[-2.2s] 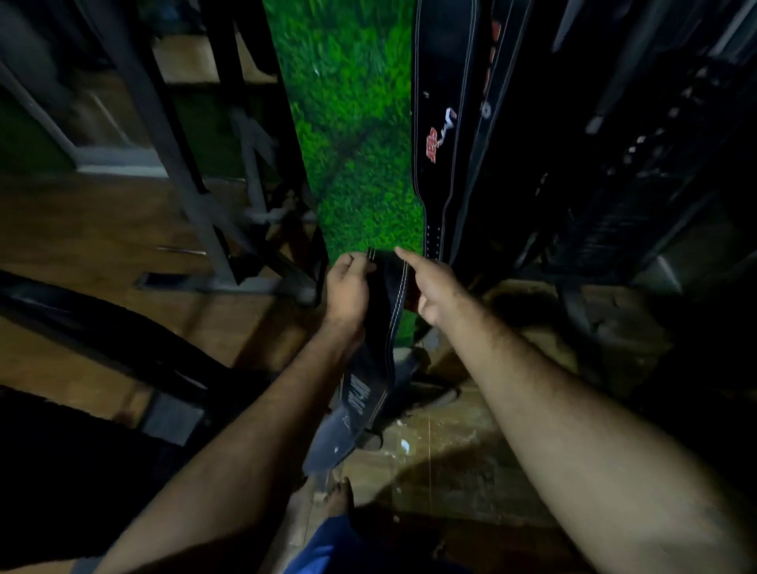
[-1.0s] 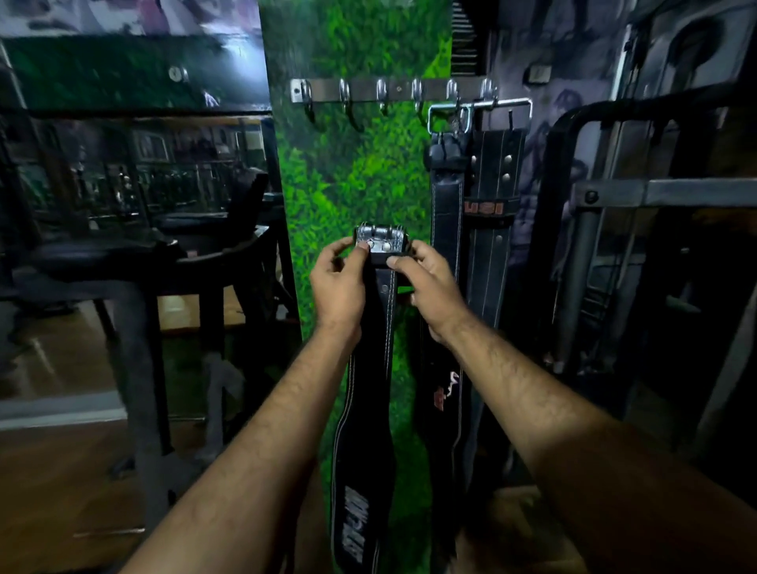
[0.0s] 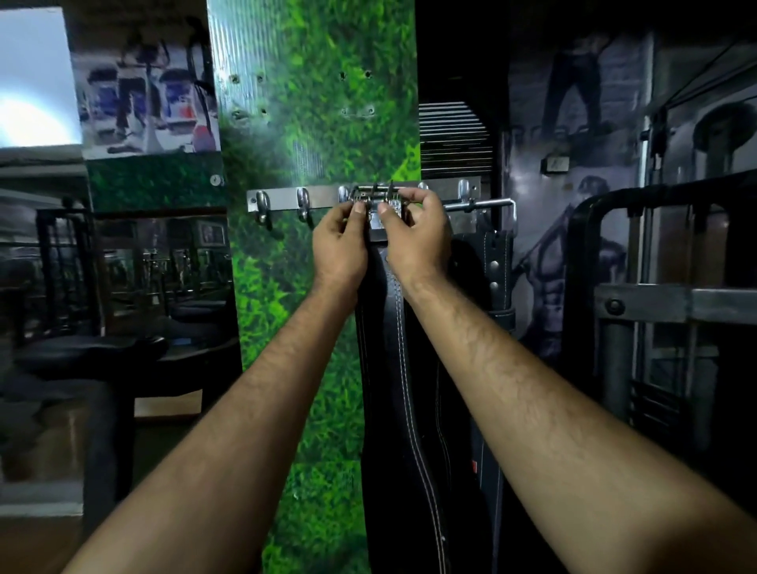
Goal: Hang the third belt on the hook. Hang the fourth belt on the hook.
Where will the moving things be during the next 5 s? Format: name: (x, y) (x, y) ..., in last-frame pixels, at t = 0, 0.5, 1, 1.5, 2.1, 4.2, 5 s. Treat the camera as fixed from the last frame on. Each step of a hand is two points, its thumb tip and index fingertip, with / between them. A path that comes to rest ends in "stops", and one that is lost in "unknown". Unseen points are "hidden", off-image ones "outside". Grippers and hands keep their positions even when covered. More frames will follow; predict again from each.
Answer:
black Iron Blast weightlifting belt: (400, 503) (393, 503) (377, 541) (381, 547) (379, 545) (391, 562) (391, 562)
left hand: (360, 206)/(370, 210) (364, 247)/(377, 257) (380, 322)/(381, 320) (382, 443)/(384, 441) outside unknown
right hand: (378, 205)/(396, 197) (380, 250)/(390, 226) (384, 350)/(390, 359) (382, 459)/(386, 463) outside outside unknown

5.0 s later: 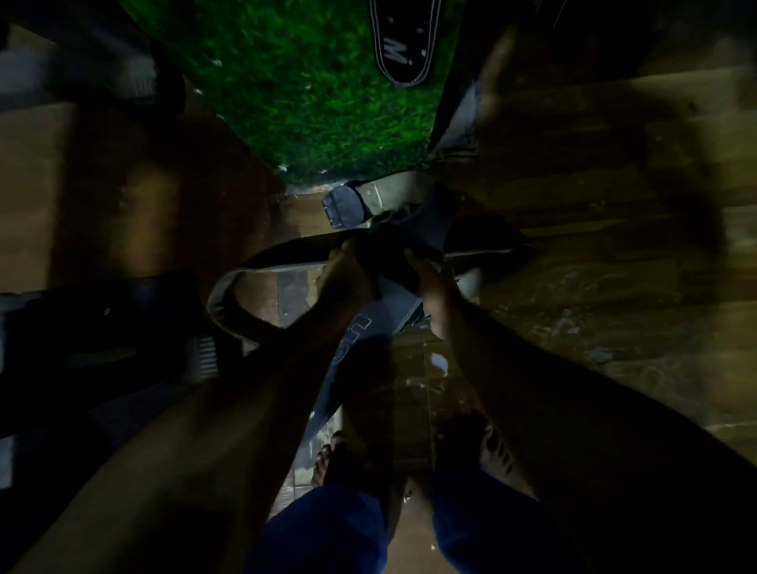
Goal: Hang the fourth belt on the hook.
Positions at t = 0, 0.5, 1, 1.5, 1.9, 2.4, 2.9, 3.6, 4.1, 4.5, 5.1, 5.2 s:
plain black leather weightlifting belt: (335, 365) (318, 387) hidden hidden hidden hidden hidden hidden hidden hidden hidden hidden

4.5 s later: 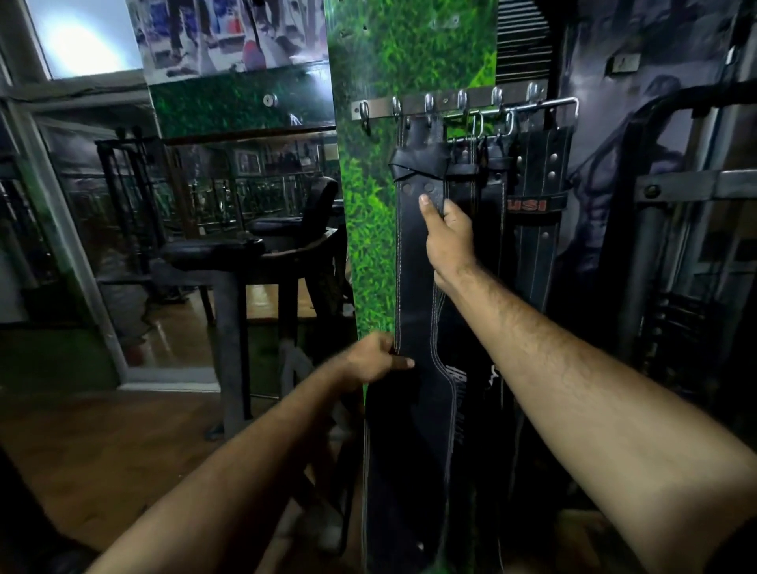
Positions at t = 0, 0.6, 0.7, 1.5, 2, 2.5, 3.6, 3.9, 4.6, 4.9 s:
plain black leather weightlifting belt: (410, 426) (422, 413) (420, 415) (405, 436) (405, 425) (414, 461) (400, 482) (382, 481) (387, 437) (397, 396)
left hand: (412, 363)/(414, 358) (405, 344)/(409, 341) (398, 361)/(401, 357) (374, 222)/(372, 243) (371, 240)/(380, 250) (402, 275)/(407, 282) (345, 246)/(349, 256) (339, 252)/(330, 253) (339, 162)/(348, 193) (338, 122)/(345, 144)
right hand: (422, 199)/(417, 204) (408, 191)/(403, 206) (401, 195)/(398, 213) (382, 304)/(396, 305) (366, 305)/(380, 305) (442, 299)/(427, 329) (380, 253)/(389, 266) (362, 249)/(366, 265) (369, 172)/(368, 187) (364, 125)/(364, 140)

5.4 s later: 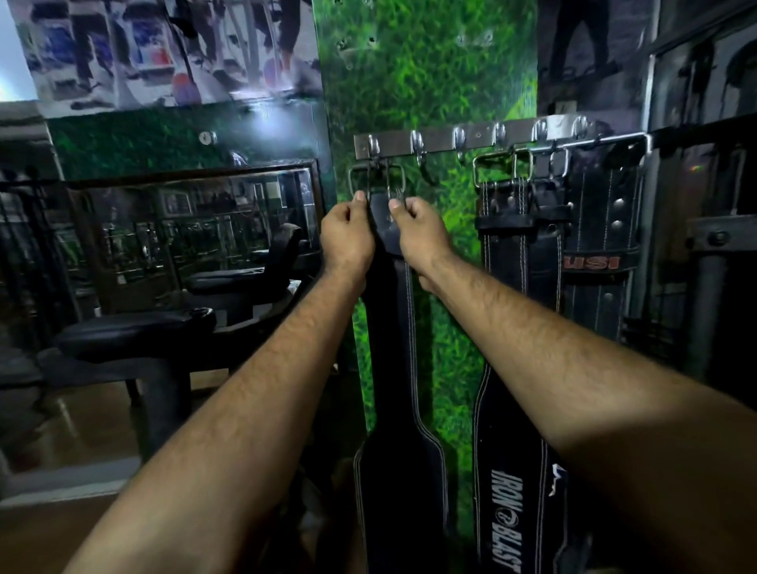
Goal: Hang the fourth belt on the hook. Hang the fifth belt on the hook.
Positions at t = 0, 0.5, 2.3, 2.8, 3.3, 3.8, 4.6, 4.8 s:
plain black leather weightlifting belt: (401, 491) (408, 518) outside stops
left hand: (359, 195)/(370, 220) (396, 367)/(389, 387) unknown
right hand: (392, 199)/(388, 217) (394, 406)/(402, 418) unknown

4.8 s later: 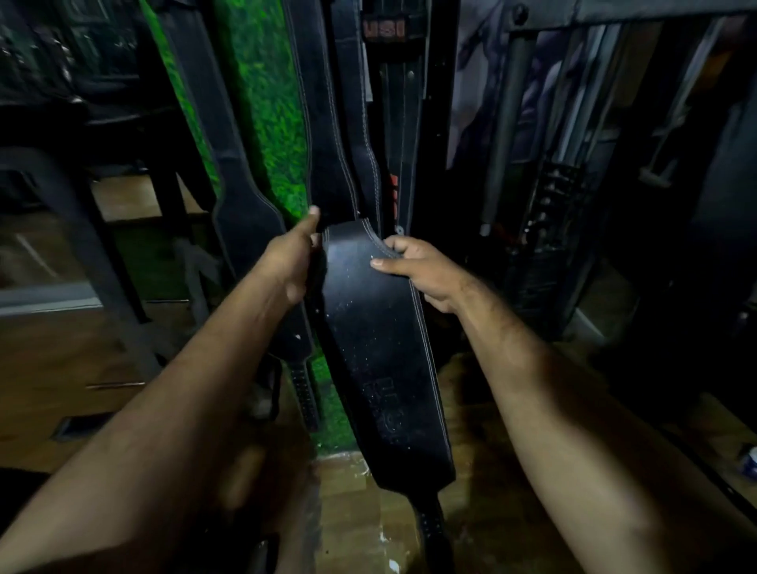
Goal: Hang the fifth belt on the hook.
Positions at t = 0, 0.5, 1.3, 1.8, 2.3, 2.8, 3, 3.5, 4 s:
black USI-embossed weightlifting belt: (378, 331) (346, 342) (345, 372) (348, 349) (321, 333) (325, 318) (314, 313) (293, 291) (324, 308)
left hand: (319, 208)/(345, 236) (333, 258)/(325, 267) (313, 297)/(322, 264) (331, 272)/(332, 264) (277, 123)/(277, 140) (322, 223)/(320, 238) (313, 252)/(312, 262) (259, 85)/(278, 104) (271, 59)/(282, 93)
right hand: (367, 267)/(365, 261) (342, 238)/(342, 250) (302, 204)/(298, 190) (304, 168)/(303, 156) (272, 101)/(310, 131) (292, 62)/(299, 71) (285, 64)/(288, 66) (262, 47)/(260, 54) (301, 204)/(327, 206)

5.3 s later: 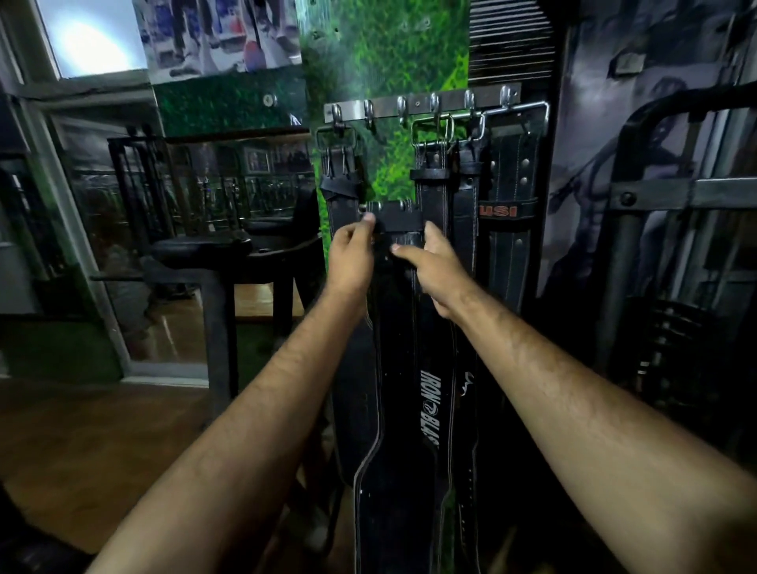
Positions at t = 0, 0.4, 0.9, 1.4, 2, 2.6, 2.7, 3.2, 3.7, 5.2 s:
black USI-embossed weightlifting belt: (397, 497) (378, 462) (361, 402) (376, 375) (386, 333) (368, 344) (373, 348) (386, 361) (387, 376) (400, 365)
left hand: (370, 216)/(379, 229) (349, 199)/(352, 219) (353, 167)/(352, 160) (354, 148)/(362, 148) (357, 127)/(358, 131) (375, 223)/(374, 239) (376, 242)/(368, 263) (382, 333)/(381, 337) (376, 369)/(374, 364) (393, 419)/(371, 443)
right hand: (382, 245)/(405, 227) (367, 234)/(396, 206) (381, 173)/(406, 162) (387, 153)/(388, 165) (386, 128)/(387, 137) (373, 227)/(382, 238) (376, 260)/(389, 278) (388, 332)/(397, 341) (388, 389)/(400, 383) (403, 423)/(422, 438)

